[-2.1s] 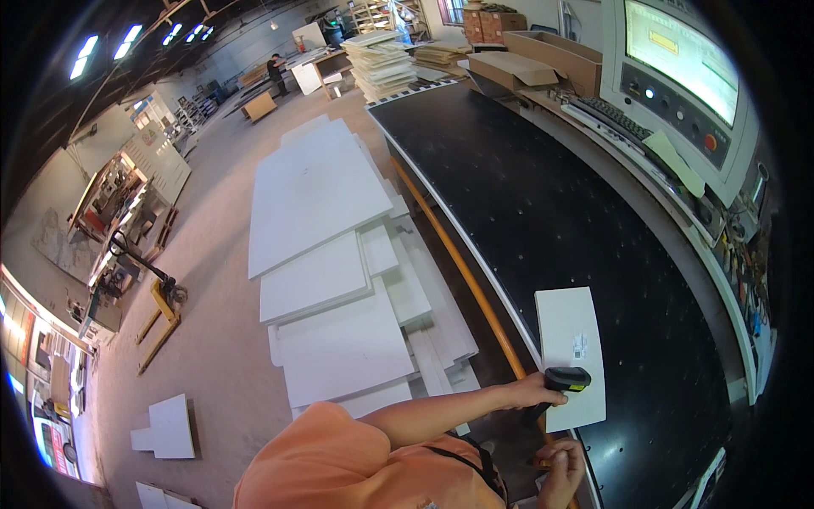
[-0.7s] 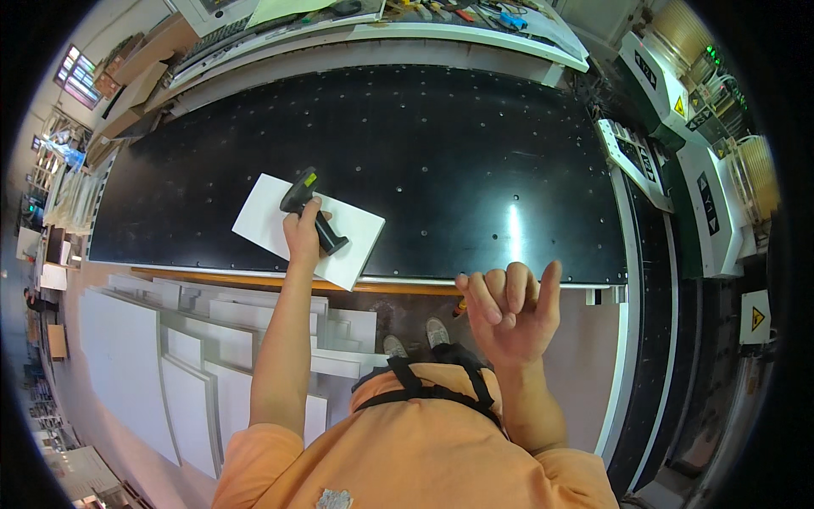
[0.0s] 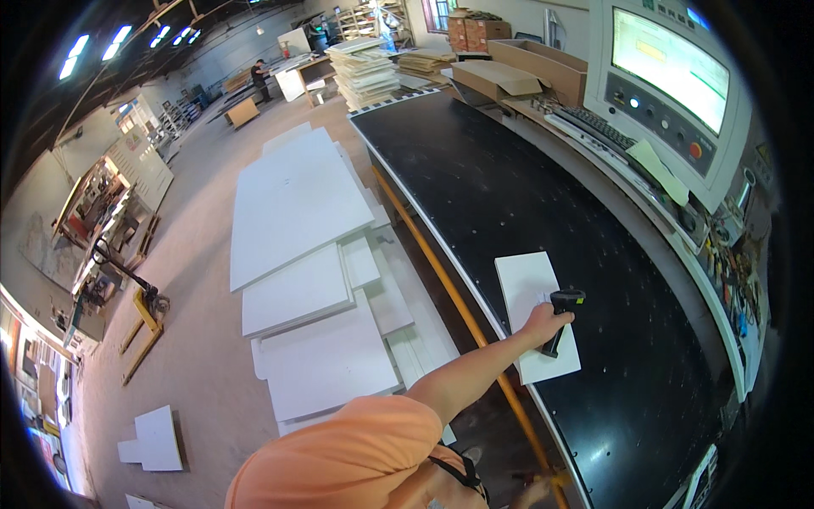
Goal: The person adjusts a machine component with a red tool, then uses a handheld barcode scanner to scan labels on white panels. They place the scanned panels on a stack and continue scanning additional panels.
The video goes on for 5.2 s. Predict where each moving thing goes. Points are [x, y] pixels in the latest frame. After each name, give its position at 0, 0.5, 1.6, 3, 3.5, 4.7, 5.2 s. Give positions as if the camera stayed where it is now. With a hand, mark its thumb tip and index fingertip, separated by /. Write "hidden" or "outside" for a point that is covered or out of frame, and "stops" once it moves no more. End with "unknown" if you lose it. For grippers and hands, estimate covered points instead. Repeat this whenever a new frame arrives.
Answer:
black handheld barcode scanner: [562, 312] [560, 304] [561, 308] [549, 286] [551, 301] [556, 305] [557, 306]
yellow air blow gun with red fitting: [549, 481] outside [542, 475] outside [592, 508] [565, 448] [567, 447]
left hand: [571, 316]/[557, 322] [569, 310]/[562, 317] [571, 313]/[560, 319] [559, 285]/[549, 296] [556, 303]/[554, 309] [565, 310]/[555, 317] [565, 310]/[554, 319]
right hand: [549, 471]/[544, 472] outside [538, 486]/[522, 484] outside outside [568, 457]/[541, 459] [566, 454]/[546, 458]

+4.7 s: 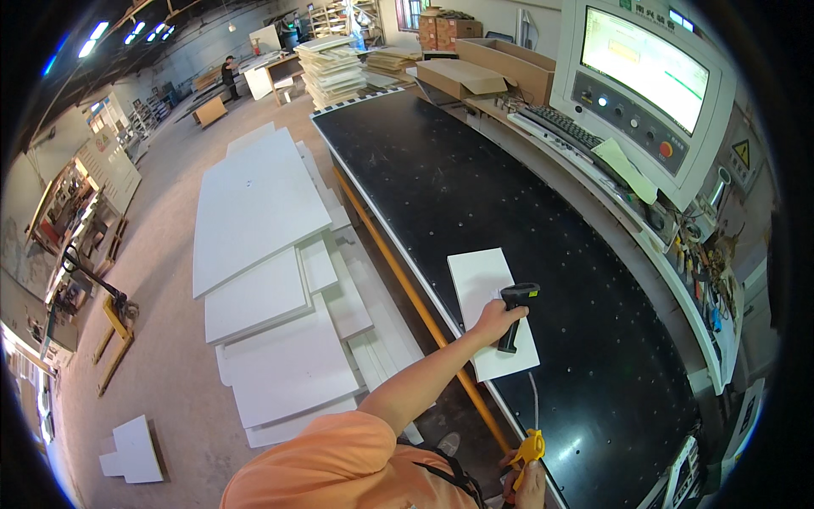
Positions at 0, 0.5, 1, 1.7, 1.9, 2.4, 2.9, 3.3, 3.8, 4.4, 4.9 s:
black handheld barcode scanner: [516, 305] [517, 307] [517, 306] [519, 306] [520, 307] [514, 302] [468, 343] [523, 321] [505, 343] [494, 298] [493, 291]
yellow air blow gun with red fitting: [530, 449] [532, 447] [517, 464] [527, 459] [530, 458] [532, 465] outside outside [531, 493] outside outside
small white panel: [492, 313] [492, 313] [492, 313] [492, 313] [492, 313] [492, 313] [492, 315] [516, 312] [510, 279] stops
left hand: [525, 310]/[516, 317] [526, 310]/[515, 319] [526, 310]/[515, 319] [529, 310]/[517, 318] [529, 310]/[516, 318] [523, 308]/[513, 318] [473, 347]/[464, 349] [527, 327]/[522, 333] [514, 347]/[505, 360] [499, 296]/[497, 309] [502, 302]/[505, 303]
right hand: [534, 457]/[507, 460] [532, 455]/[512, 458] [524, 470]/[507, 488] [532, 465]/[504, 473] [534, 464]/[508, 476] [533, 473]/[514, 477] outside outside [530, 501]/[508, 500] outside outside

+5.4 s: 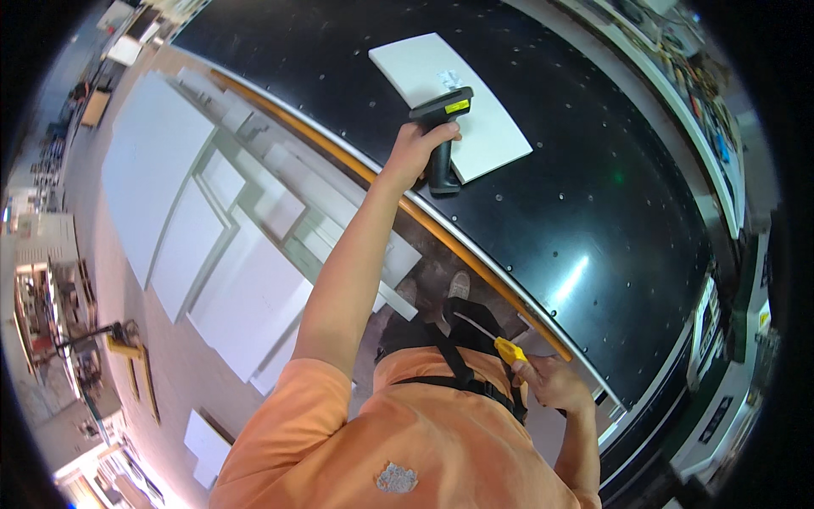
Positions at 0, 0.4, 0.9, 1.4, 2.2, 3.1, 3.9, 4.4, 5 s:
black handheld barcode scanner: [440, 125] [444, 126] [446, 126] [459, 123] [418, 131] [439, 104] [441, 109] [442, 109] [449, 108]
yellow air blow gun with red fitting: [510, 352] [535, 342] [573, 295] [571, 231] [632, 360] [663, 329] [679, 296] [679, 296] [680, 309]
left hand: [454, 123]/[455, 133] [461, 127]/[459, 121] [463, 125]/[463, 127] [471, 128]/[467, 133] [429, 125]/[428, 126] [452, 101]/[448, 101] [452, 104]/[448, 109] [453, 105]/[450, 113] [458, 104]/[455, 108]
right hand: [520, 360]/[522, 376] [543, 353]/[544, 366] [586, 301]/[562, 318] [576, 242]/[558, 261] [629, 357]/[611, 366] [654, 323]/[651, 339] [672, 284]/[665, 302] [673, 284]/[665, 302] [676, 301]/[666, 317]

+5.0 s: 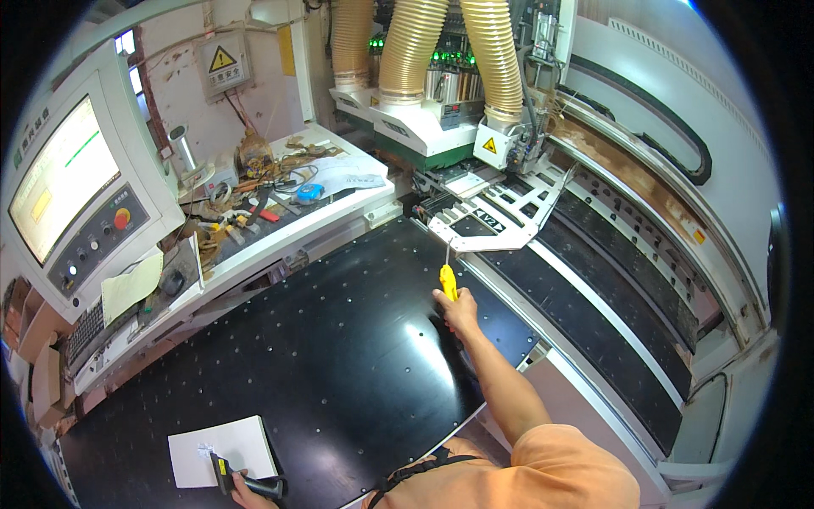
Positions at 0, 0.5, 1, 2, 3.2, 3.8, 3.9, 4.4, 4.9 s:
black handheld barcode scanner: [234, 477] [229, 474] [236, 473] [257, 488] [322, 451] [315, 451] [314, 453] [309, 452] [306, 457]
yellow air blow gun with red fitting: [448, 282] [550, 358] hidden hidden hidden hidden hidden hidden hidden
small white panel: [221, 453] [221, 453] [221, 453] [221, 453] [363, 305] [367, 239] [367, 235] [387, 223] [395, 217]
small white panel with a groove: [467, 183] [467, 183] [467, 183] [368, 234] [355, 422] [365, 401] stops
left hand: [232, 473]/[235, 469] [228, 467]/[233, 463] [234, 467]/[244, 469] [255, 484]/[263, 483] [335, 447]/[335, 444] [322, 451]/[328, 450] [321, 451]/[327, 451] [315, 452]/[324, 453] [317, 457]/[313, 454]
right hand: [437, 291]/[454, 298] [543, 354]/[532, 368] [468, 417]/[465, 418] [359, 262]/[356, 249] [404, 312]/[399, 296] [344, 288]/[358, 260] [343, 282]/[357, 256] [365, 265]/[378, 242] [388, 250]/[396, 236]

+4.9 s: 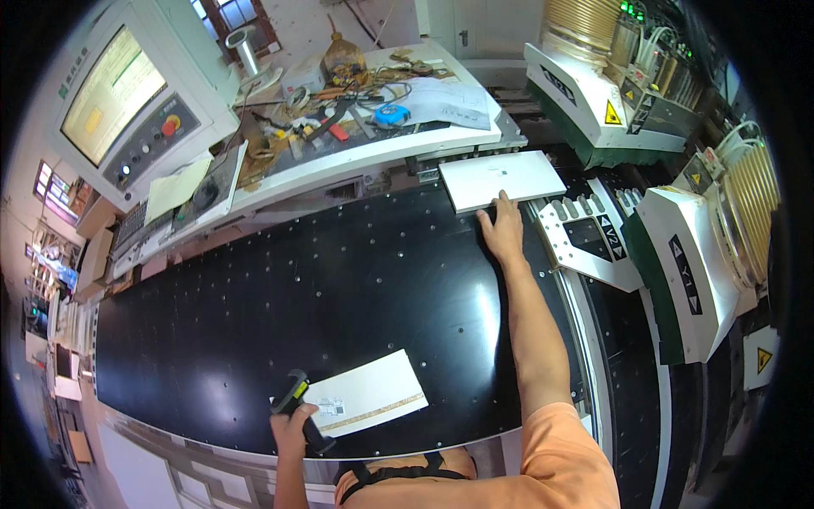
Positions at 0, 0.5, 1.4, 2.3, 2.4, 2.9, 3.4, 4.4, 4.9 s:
black handheld barcode scanner: [296, 403] [288, 417] outside hidden hidden hidden hidden hidden hidden
small white panel with a groove: [354, 396] [334, 410] outside hidden hidden hidden hidden hidden hidden
left hand: [305, 409]/[306, 402] [303, 428]/[291, 426] outside unknown
right hand: [481, 213]/[497, 201] [479, 228]/[497, 211] outside unknown

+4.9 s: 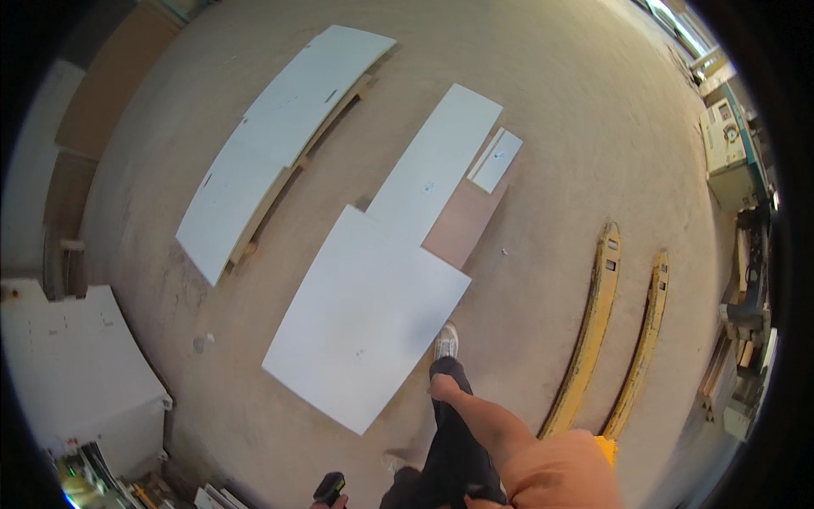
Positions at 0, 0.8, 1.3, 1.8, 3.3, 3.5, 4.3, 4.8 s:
black handheld barcode scanner: [329, 490] outside outside outside outside outside outside outside
left hand: [341, 498]/[336, 486] outside outside outside outside outside outside outside
right hand: [430, 383]/[434, 384] [270, 475]/[272, 470] [228, 467]/[230, 466] [194, 485]/[196, 484] outside outside outside outside

